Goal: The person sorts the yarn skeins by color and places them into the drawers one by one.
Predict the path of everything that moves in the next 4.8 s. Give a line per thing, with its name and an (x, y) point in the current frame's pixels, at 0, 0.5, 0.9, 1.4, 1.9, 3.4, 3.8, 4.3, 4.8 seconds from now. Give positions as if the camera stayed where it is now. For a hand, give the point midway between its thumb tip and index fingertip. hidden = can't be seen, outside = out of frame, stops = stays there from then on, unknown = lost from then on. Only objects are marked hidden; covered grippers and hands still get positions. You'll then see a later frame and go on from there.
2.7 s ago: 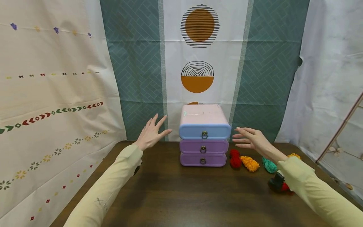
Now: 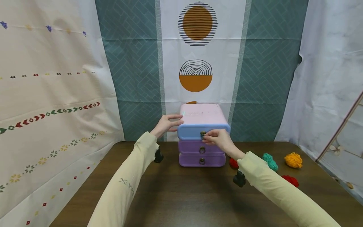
light blue drawer with ring pull: (204, 132) (204, 134) (205, 136) (205, 140) (205, 142) stops
right hand: (203, 138) (203, 140) (204, 142) (204, 147) (203, 150) (232, 157) (235, 152) (235, 155) (235, 158)

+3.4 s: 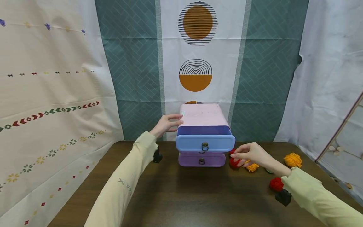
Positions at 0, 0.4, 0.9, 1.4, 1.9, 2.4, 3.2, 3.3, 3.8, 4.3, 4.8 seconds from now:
red yarn skein: (234, 160) (234, 160) (234, 160) (234, 160) (234, 157) (233, 158) (236, 154) (238, 151) (242, 138) (244, 125) (234, 117)
right hand: (232, 157) (235, 151) (235, 154) (234, 157) (233, 159) (235, 161) (239, 153) (240, 151) (246, 139) (251, 125) (242, 117)

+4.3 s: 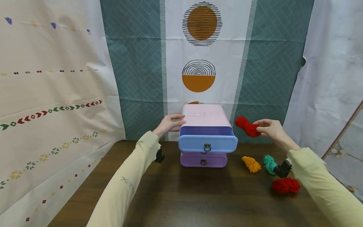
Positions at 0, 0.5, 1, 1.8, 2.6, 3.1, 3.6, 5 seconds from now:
red yarn skein: (248, 127) (239, 118) (225, 116) (203, 121) (197, 125) hidden hidden hidden
right hand: (254, 127) (245, 118) (232, 115) (209, 119) (202, 121) (202, 121) (209, 120) (257, 132)

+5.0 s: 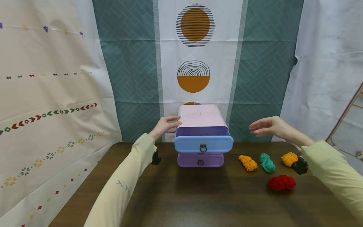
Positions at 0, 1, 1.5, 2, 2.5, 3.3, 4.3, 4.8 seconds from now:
red yarn skein: (281, 183) (281, 183) (281, 183) (281, 183) (283, 178) (279, 179) (263, 151) (255, 140)
right hand: (251, 130) (279, 159) (284, 167) (285, 175) (283, 178) (284, 175) (269, 149) (261, 137)

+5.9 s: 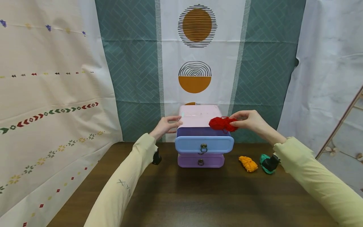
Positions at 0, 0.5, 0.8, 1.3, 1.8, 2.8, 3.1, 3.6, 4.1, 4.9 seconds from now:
red yarn skein: (223, 124) (217, 126) (216, 128) (215, 129) (212, 132) stops
right hand: (229, 121) (222, 122) (221, 124) (220, 126) (222, 123) (221, 128) (217, 135) (212, 145) (208, 151) (204, 151)

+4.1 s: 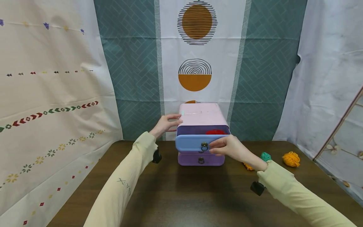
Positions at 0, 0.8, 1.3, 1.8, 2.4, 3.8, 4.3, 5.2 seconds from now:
light blue drawer with ring pull: (205, 143) (204, 142) (203, 139) (203, 136) (203, 135) (203, 132) stops
right hand: (209, 150) (205, 150) (202, 147) (202, 144) (202, 142) (202, 139) (202, 138) (203, 150)

